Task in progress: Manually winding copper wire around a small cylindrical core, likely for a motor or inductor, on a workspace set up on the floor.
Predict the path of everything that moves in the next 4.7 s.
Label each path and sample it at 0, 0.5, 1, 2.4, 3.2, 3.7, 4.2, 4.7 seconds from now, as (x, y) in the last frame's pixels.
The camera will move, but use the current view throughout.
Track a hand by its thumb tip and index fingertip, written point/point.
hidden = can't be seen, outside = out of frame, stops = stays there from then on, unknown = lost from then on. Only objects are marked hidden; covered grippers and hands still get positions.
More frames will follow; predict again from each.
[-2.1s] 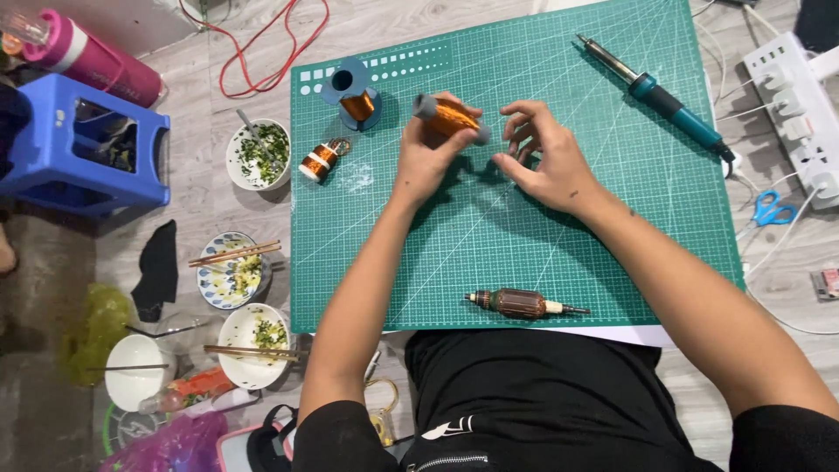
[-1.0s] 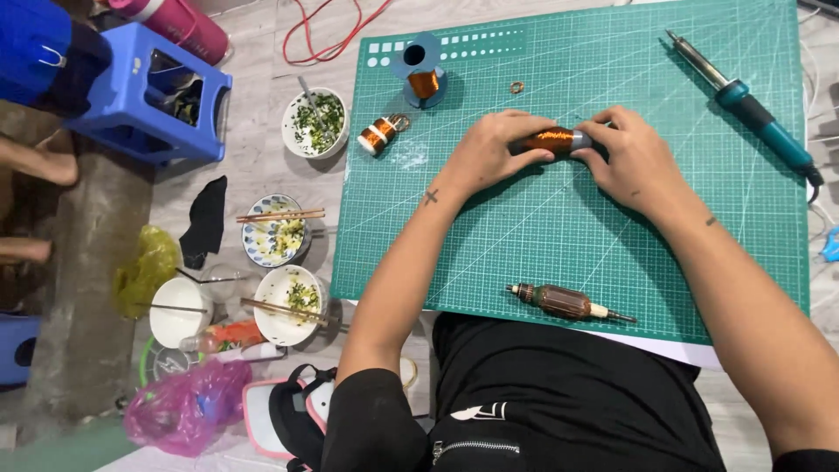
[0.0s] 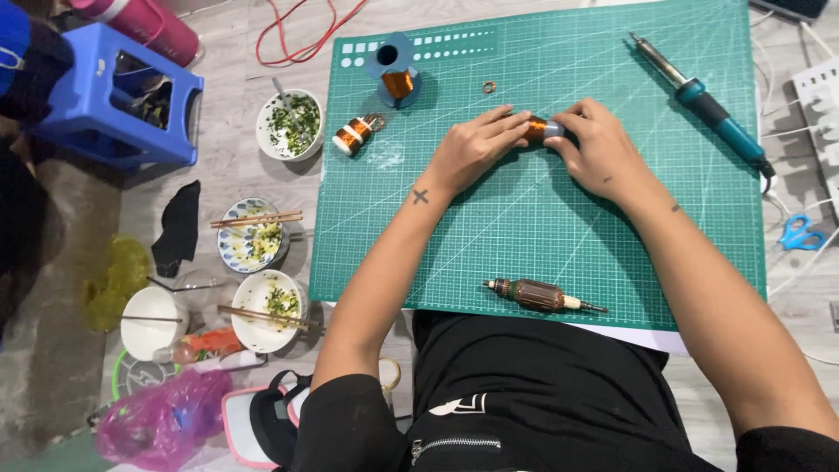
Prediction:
left hand: (520, 134)/(528, 123) (523, 135)/(528, 126) (525, 134)/(531, 117) (482, 117)/(472, 47) (550, 417)/(555, 422) (516, 423)/(528, 423) (526, 115)/(535, 97) (506, 140)/(533, 85)
right hand: (555, 143)/(555, 122) (555, 138)/(558, 120) (555, 138)/(557, 120) (555, 147)/(552, 102) (557, 147)/(555, 104) (557, 146)/(555, 111) (553, 148)/(552, 111) (539, 147)/(540, 97)

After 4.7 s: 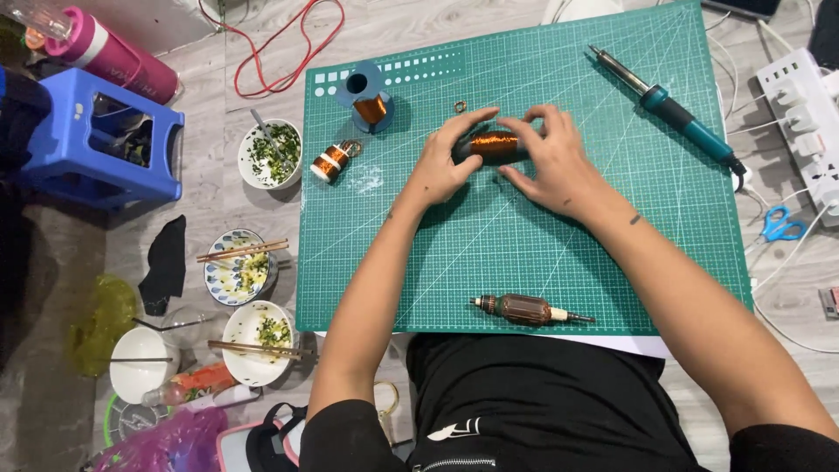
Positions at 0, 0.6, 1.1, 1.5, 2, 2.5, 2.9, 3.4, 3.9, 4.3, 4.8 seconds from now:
gray cylindrical core wound with copper wire: (493, 146) (494, 140) (492, 143) (492, 144) (495, 151) (505, 148) (506, 147) (507, 151) (515, 141) (531, 125) (557, 108)
left hand: (474, 163)/(495, 109) (481, 158)/(493, 118) (476, 164)/(482, 108) (466, 132)/(473, 116) (453, 124)/(463, 108) (461, 126)/(465, 97) (465, 128)/(473, 110) (431, 146)/(453, 133) (491, 144)/(487, 104) (480, 137)/(503, 145) (507, 161)/(519, 177)
right hand: (507, 167)/(503, 120) (500, 169)/(481, 137) (503, 151)/(481, 134) (506, 151)/(481, 139) (504, 155)/(481, 144) (519, 162)/(484, 146) (523, 158)/(488, 143) (505, 163)/(484, 141) (504, 155)/(493, 126) (523, 134)/(511, 106) (547, 121)/(540, 91)

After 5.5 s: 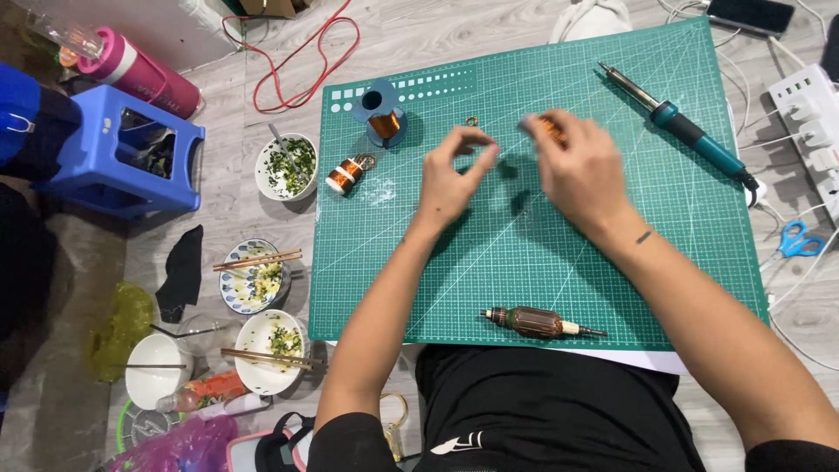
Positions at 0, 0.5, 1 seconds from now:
gray cylindrical core wound with copper wire: (552, 132) (530, 149) (586, 111)
left hand: (497, 148)/(492, 141) (499, 162)/(490, 156) (515, 183)/(498, 174)
right hand: (544, 135)/(531, 114) (520, 154)/(510, 130) (578, 121)/(567, 90)

